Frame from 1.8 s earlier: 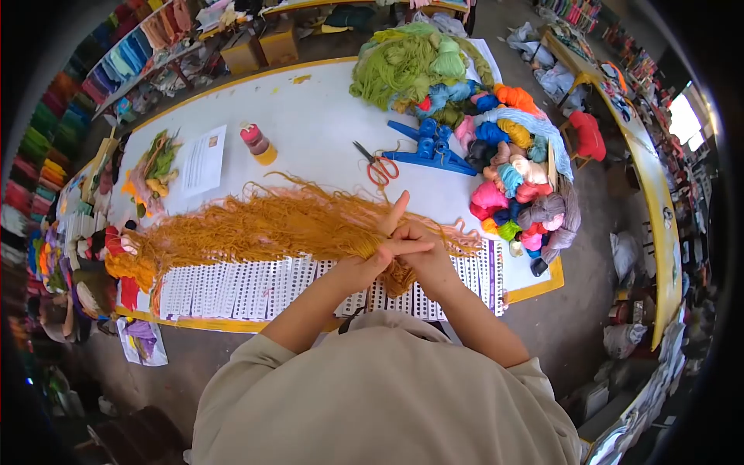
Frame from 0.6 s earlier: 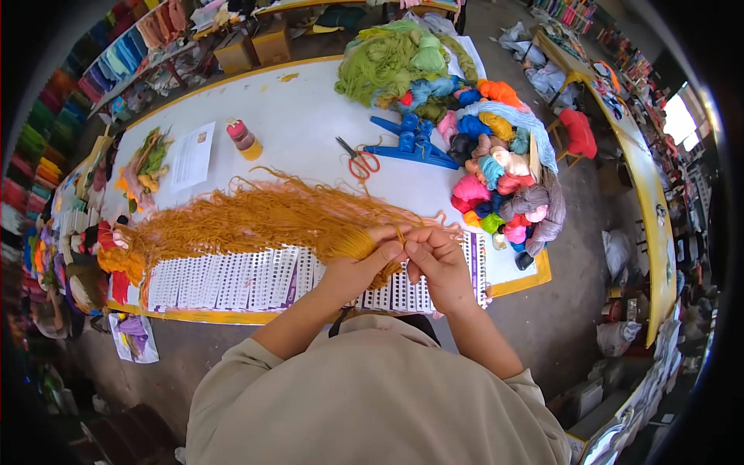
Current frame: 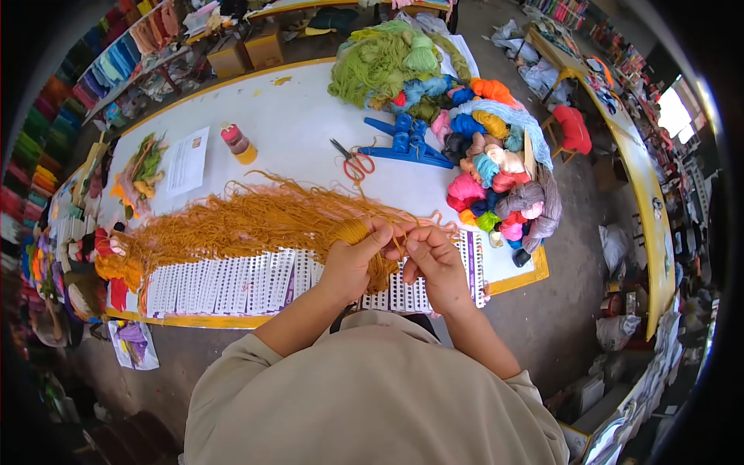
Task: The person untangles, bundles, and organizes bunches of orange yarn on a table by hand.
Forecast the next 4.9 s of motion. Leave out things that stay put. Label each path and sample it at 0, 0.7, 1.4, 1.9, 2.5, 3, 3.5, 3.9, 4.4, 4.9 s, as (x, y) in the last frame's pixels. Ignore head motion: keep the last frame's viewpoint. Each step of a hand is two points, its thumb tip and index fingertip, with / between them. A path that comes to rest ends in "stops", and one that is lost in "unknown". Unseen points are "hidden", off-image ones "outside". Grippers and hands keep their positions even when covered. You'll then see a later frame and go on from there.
bunch of mustard-orange yarn: (339, 230) (331, 228) (337, 225) (320, 234) (324, 234) (322, 231) (319, 228) stops
left hand: (386, 229)/(398, 233) (349, 209)/(399, 217) (386, 241)/(390, 233) (374, 235)/(374, 240) (376, 237)/(378, 240) (374, 235)/(373, 241) (371, 234)/(369, 240) (368, 237)/(367, 242) (363, 232)/(363, 238) (359, 239)/(370, 236)
right hand: (412, 244)/(405, 240) (392, 243)/(390, 235) (396, 239)/(394, 238) (385, 238)/(386, 241) (385, 233)/(379, 231) (381, 232)/(379, 237) (377, 231)/(375, 238) (375, 229)/(371, 235) (373, 225)/(365, 229) (379, 222)/(369, 227)

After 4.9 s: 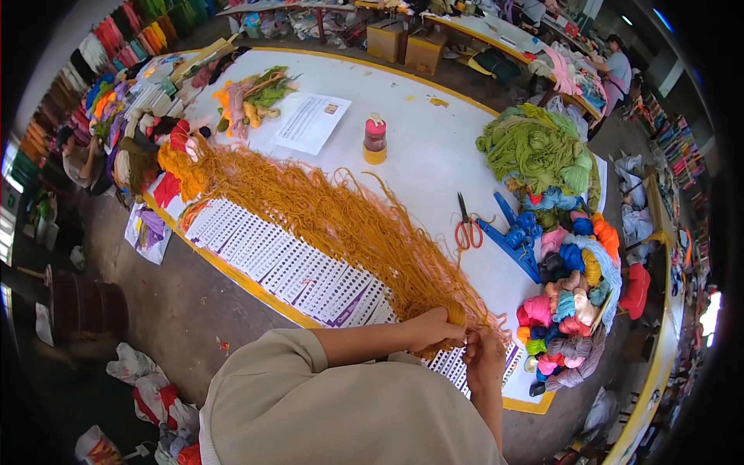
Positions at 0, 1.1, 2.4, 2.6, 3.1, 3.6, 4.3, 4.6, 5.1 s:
bunch of mustard-orange yarn: (430, 296) (424, 294) (408, 279) (412, 277) (425, 303) (465, 276) (442, 307) (447, 306) (448, 302)
left hand: (465, 337)/(473, 337) (457, 322)/(458, 334) (432, 299)/(423, 310) (431, 297)/(429, 309) (394, 268)/(395, 276) (440, 238)/(455, 230) (478, 343)/(475, 344) (477, 342)/(475, 344) (475, 329)/(470, 332)
right hand: (486, 329)/(475, 327) (486, 330)/(479, 339) (442, 318)/(442, 319) (449, 299)/(447, 298) (535, 382)/(531, 387) (550, 419)/(550, 417) (484, 344)/(483, 342) stops

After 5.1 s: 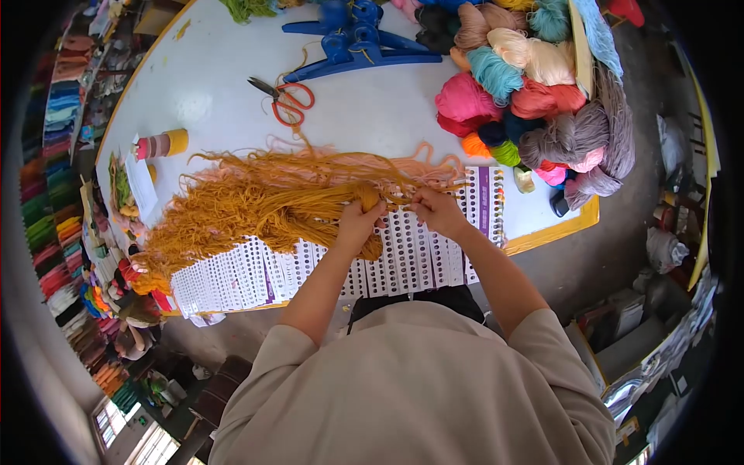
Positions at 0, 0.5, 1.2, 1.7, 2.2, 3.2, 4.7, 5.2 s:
bunch of mustard-orange yarn: (316, 209) (316, 210) (319, 210) (319, 211) (327, 211) (335, 209) (242, 295) (224, 328)
left hand: (383, 204)/(383, 209) (376, 201)/(381, 207) (383, 206)/(389, 202) (390, 213)/(394, 213) (399, 212)/(394, 213) (422, 223)/(426, 215) (268, 319)/(302, 292) (252, 343)/(271, 327)
right hand: (413, 207)/(417, 206) (412, 211)/(418, 207) (405, 204)/(416, 204) (418, 194)/(417, 201) (425, 191)/(418, 201) (414, 210)/(415, 199) (308, 321)/(308, 316) (281, 346)/(281, 343)

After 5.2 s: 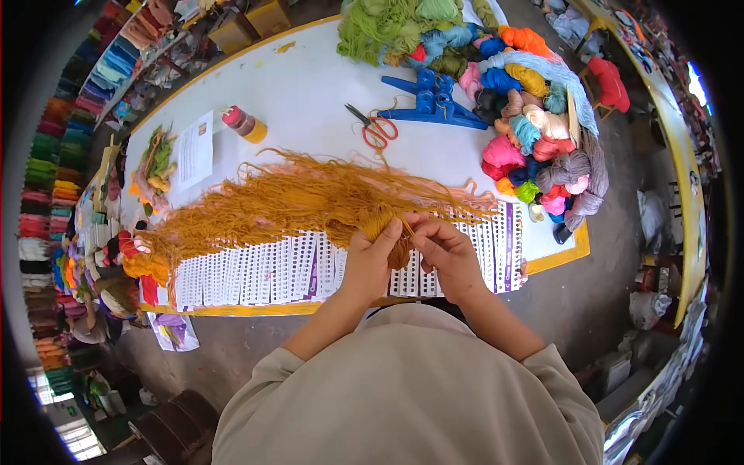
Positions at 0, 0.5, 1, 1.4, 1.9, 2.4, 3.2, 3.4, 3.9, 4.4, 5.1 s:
bunch of mustard-orange yarn: (360, 222) (357, 219) (357, 217) (359, 216) (356, 214) (362, 216) (364, 218) (369, 221) (396, 205) (350, 208) (393, 216)
left hand: (404, 224)/(419, 217) (406, 223)/(416, 225) (410, 227)/(418, 222) (412, 223)/(421, 218) (393, 213)/(423, 213) (409, 222)/(426, 212) (413, 228)/(421, 225) (418, 228)/(430, 229) (432, 216)/(442, 222) (262, 200)/(265, 204) (453, 223)/(454, 226)
right hand: (419, 241)/(418, 240) (423, 234)/(421, 233) (421, 237)/(422, 235) (425, 233)/(424, 231) (415, 236)/(413, 227) (423, 236)/(423, 233) (424, 242)/(427, 240) (433, 247)/(436, 246) (460, 239)/(458, 241) (599, 231)/(595, 236) (479, 224)/(478, 223)

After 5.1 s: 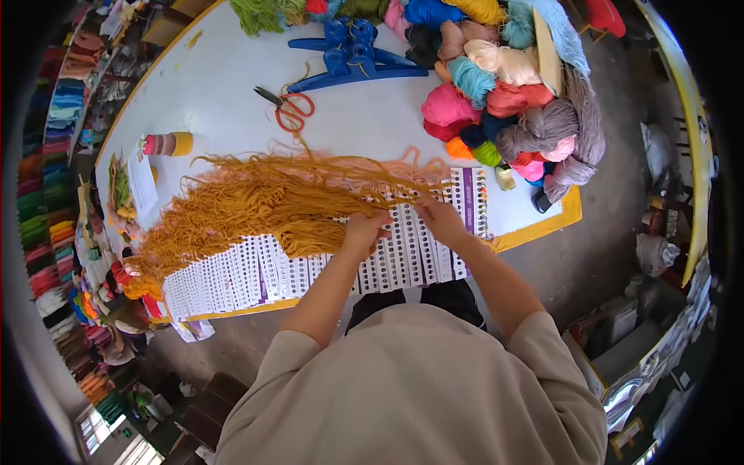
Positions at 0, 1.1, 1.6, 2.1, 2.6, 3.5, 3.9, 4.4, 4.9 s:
bunch of mustard-orange yarn: (312, 219) (334, 208) (335, 211) (327, 208) (287, 212) (255, 272) (252, 281) (233, 292) (228, 300)
left hand: (386, 212)/(390, 213) (408, 206)/(406, 215) (406, 210)/(409, 209) (381, 208)/(381, 213) (236, 203)/(252, 201) (303, 288)/(319, 259) (291, 289)/(324, 270) (264, 295)/(292, 288) (256, 306)/(283, 292)
right hand: (421, 208)/(422, 205) (415, 203)/(417, 200) (414, 209)/(416, 205) (409, 219)/(416, 210) (411, 214)/(408, 184) (361, 266)/(363, 260) (317, 302)/(312, 296) (309, 305)/(304, 297) (306, 310)/(301, 306)

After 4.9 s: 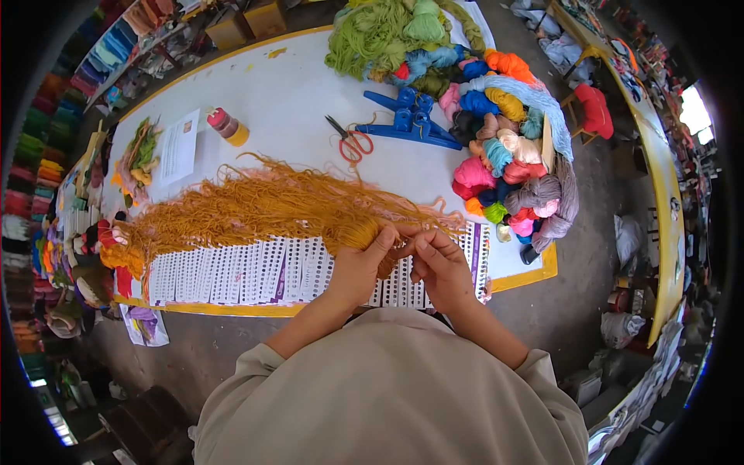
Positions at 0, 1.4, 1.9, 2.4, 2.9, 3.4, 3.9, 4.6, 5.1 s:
bunch of mustard-orange yarn: (346, 230) (356, 235) (357, 235) (353, 229) (356, 232) (360, 224) (321, 228) (379, 231) (383, 224)
left hand: (393, 227)/(409, 226) (407, 240)/(418, 238) (394, 231)/(425, 230) (386, 222)/(419, 220) (402, 231)/(422, 223) (336, 199)/(353, 210) (246, 202)/(251, 204) (441, 243)/(441, 246) (435, 234)/(434, 237)
right hand: (421, 244)/(412, 244) (433, 248)/(431, 249) (412, 252)/(410, 245) (418, 239)/(413, 240) (417, 245)/(413, 244) (506, 233)/(501, 238) (598, 289)/(596, 288) (449, 241)/(449, 240) (447, 243)/(450, 243)

